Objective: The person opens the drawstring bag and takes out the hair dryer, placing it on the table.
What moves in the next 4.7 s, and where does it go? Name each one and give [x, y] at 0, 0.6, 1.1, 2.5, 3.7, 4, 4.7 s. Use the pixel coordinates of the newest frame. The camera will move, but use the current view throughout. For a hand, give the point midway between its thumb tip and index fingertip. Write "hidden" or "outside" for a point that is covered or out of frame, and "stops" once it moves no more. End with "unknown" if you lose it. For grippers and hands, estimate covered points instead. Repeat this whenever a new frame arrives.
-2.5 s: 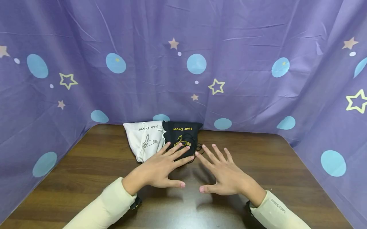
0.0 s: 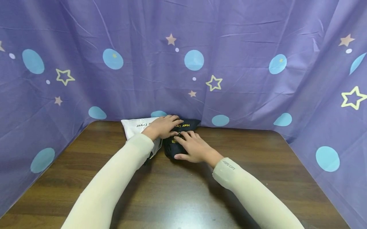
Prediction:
black drawstring bag with yellow print: [179, 137] [179, 137] [179, 137] [184, 140] [188, 144] [191, 146] [194, 148]
left hand: [176, 127] [178, 130] [178, 130] [182, 133] [188, 136] [190, 138] [193, 141]
right hand: [170, 147] [170, 150] [171, 150] [179, 153] [187, 158] [190, 160] [196, 164]

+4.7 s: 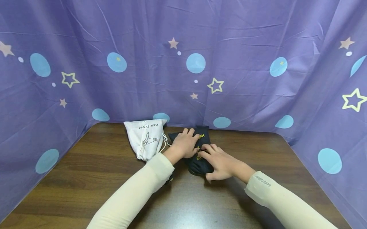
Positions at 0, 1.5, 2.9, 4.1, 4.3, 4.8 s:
black drawstring bag with yellow print: [196, 149] [206, 157] [204, 146] [205, 143] [206, 142] [205, 139]
left hand: [195, 142] [202, 149] [194, 153] [197, 145] [197, 143] [195, 142]
right hand: [198, 165] [209, 176] [206, 152] [207, 146] [208, 146] [206, 142]

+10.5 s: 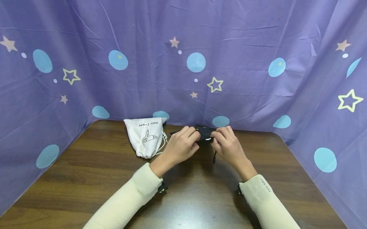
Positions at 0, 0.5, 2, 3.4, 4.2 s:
left hand: [191, 140] [192, 141] [184, 137] [181, 136] [182, 141]
right hand: [210, 137] [211, 136] [218, 135] [219, 136] [219, 138]

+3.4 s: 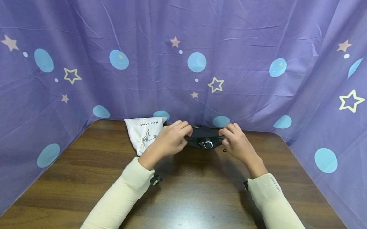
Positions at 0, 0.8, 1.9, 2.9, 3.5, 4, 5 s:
black drawstring bag with yellow print: [204, 135] [204, 137] [200, 143] stops
hair dryer: [208, 144] [208, 144] [208, 144] [208, 144] [213, 161] [208, 160] [205, 161]
left hand: [181, 136] [182, 141] [191, 159] [192, 159] [191, 159] [190, 159] [188, 149]
right hand: [220, 136] [220, 138] [223, 155] [215, 165] [206, 159] [204, 155] [206, 154]

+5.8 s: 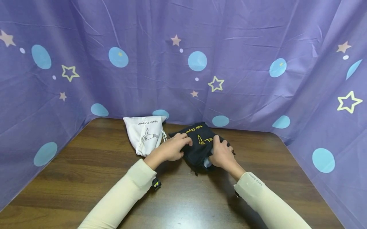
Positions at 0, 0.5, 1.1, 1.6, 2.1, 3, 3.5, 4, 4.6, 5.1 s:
hair dryer: [209, 161] [210, 159] [213, 159] [217, 156] [222, 148] [225, 144] [228, 147] stops
left hand: [182, 149] [183, 150] [180, 147] [175, 144] [174, 145] [175, 143] [170, 140] [174, 145] [171, 139] [176, 146]
right hand: [209, 150] [208, 147] [209, 147] [211, 146] [217, 145] [220, 143] [225, 146] [223, 146] [226, 147] [227, 146]

